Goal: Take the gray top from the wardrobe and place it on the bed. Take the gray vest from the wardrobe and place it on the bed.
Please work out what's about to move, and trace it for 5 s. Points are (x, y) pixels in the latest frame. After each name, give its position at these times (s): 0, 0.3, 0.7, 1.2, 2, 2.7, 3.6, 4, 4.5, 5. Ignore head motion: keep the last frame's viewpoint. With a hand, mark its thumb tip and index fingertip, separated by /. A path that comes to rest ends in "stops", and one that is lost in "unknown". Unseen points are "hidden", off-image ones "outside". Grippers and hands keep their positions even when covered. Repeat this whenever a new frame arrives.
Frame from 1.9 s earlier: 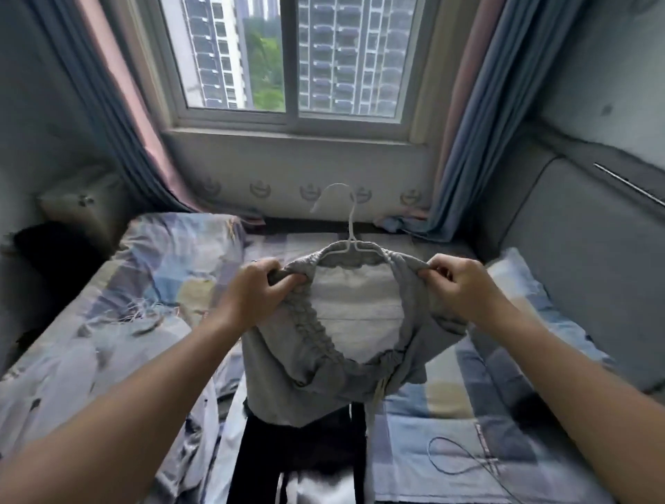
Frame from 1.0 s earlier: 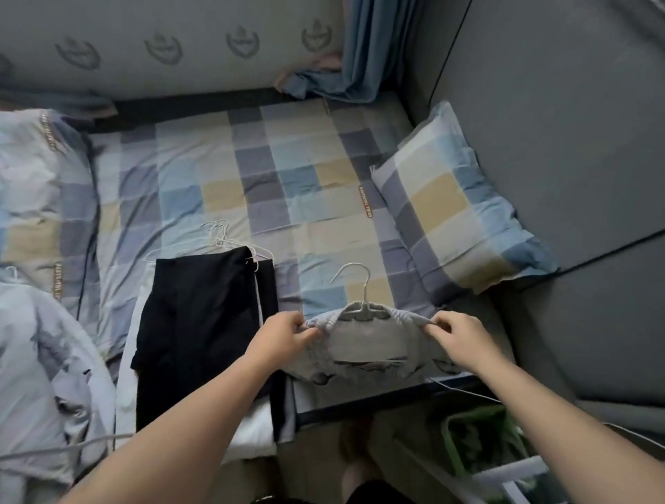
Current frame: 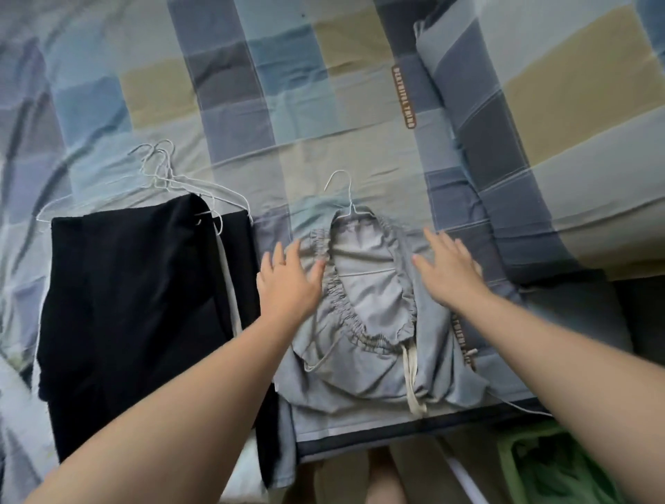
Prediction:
left hand: (318, 259)/(294, 240) (336, 312)/(311, 266) (346, 497)/(323, 355) unknown
right hand: (414, 254)/(426, 228) (421, 284)/(438, 242) (511, 498)/(586, 382) unknown

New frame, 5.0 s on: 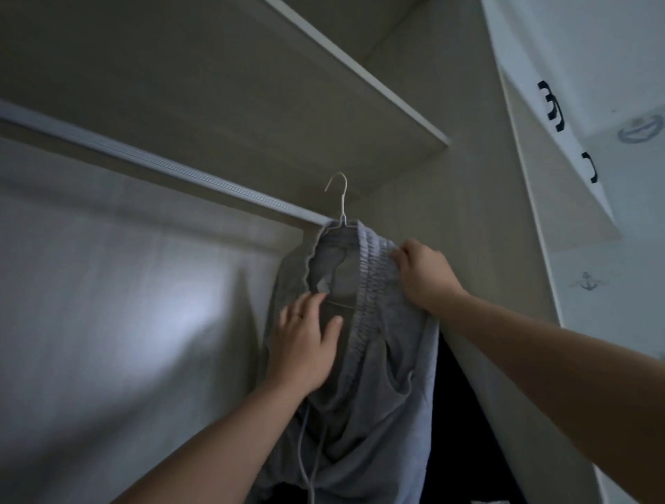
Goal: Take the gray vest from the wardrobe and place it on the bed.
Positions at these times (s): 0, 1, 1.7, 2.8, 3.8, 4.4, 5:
left hand: (336, 315)/(323, 290) outside unknown

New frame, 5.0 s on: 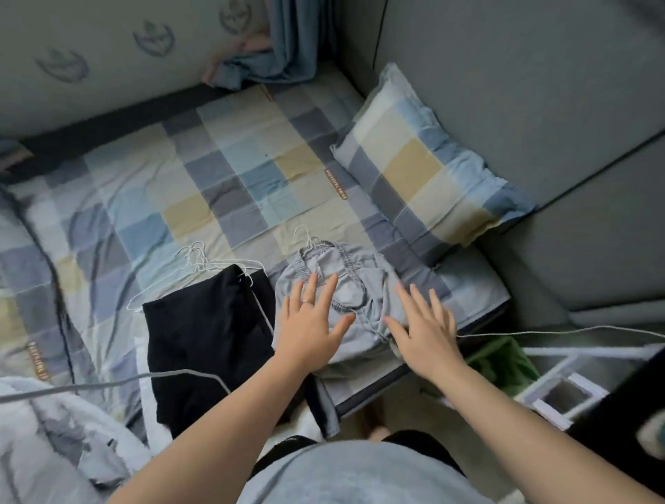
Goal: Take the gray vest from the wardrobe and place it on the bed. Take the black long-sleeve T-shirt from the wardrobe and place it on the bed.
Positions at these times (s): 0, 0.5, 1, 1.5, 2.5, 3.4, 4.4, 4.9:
left hand: (351, 312)/(334, 271) (443, 389)/(447, 329) outside unknown
right hand: (387, 315)/(399, 282) (493, 428)/(540, 395) outside unknown

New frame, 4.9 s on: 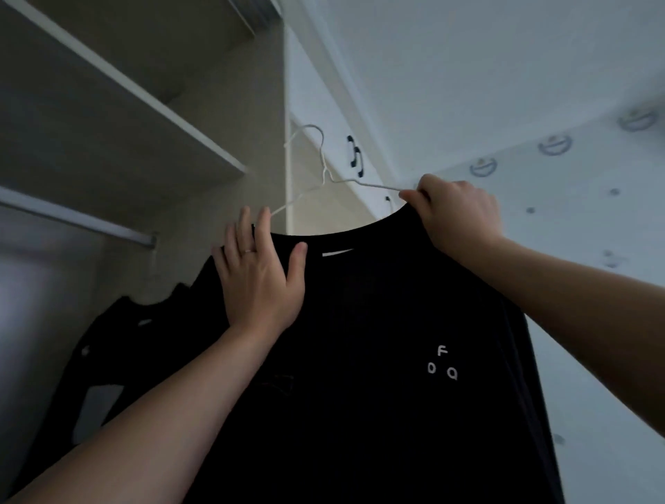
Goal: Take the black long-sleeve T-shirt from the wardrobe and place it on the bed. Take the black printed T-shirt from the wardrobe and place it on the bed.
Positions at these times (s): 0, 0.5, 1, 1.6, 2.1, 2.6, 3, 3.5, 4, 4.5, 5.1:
black long-sleeve T-shirt on hanger: (364, 405) outside outside outside hidden hidden hidden hidden hidden hidden hidden
left hand: (299, 245)/(265, 214) (589, 316)/(570, 313) outside outside outside outside unknown
right hand: (405, 188)/(425, 200) outside outside outside unknown

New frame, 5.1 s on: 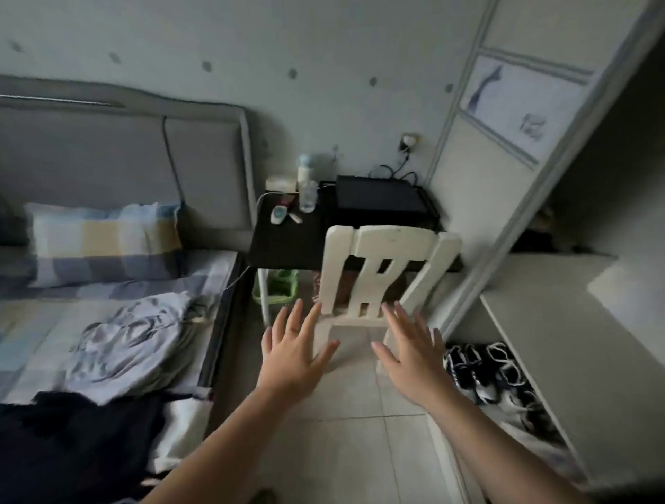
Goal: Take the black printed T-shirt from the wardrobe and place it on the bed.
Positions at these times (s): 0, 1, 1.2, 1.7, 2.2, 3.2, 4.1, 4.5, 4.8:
left hand: (334, 337)/(317, 299) outside outside outside unknown
right hand: (374, 338)/(385, 300) outside outside unknown

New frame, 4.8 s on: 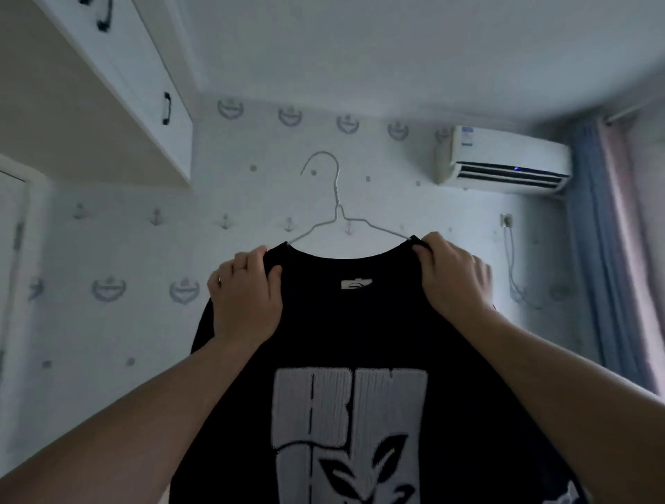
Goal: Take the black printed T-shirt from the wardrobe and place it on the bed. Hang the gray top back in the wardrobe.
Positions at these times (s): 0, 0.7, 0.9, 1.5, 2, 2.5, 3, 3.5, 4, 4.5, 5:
black printed T-shirt on hanger: (351, 436) outside outside outside outside outside outside stops
left hand: (273, 267)/(262, 251) (368, 416)/(366, 421) (386, 437)/(383, 440) (461, 463)/(459, 466) (499, 474)/(497, 476) outside outside outside outside outside unknown
right hand: (420, 244)/(427, 253) (475, 454)/(476, 456) (483, 497)/(480, 498) outside outside outside outside outside outside unknown

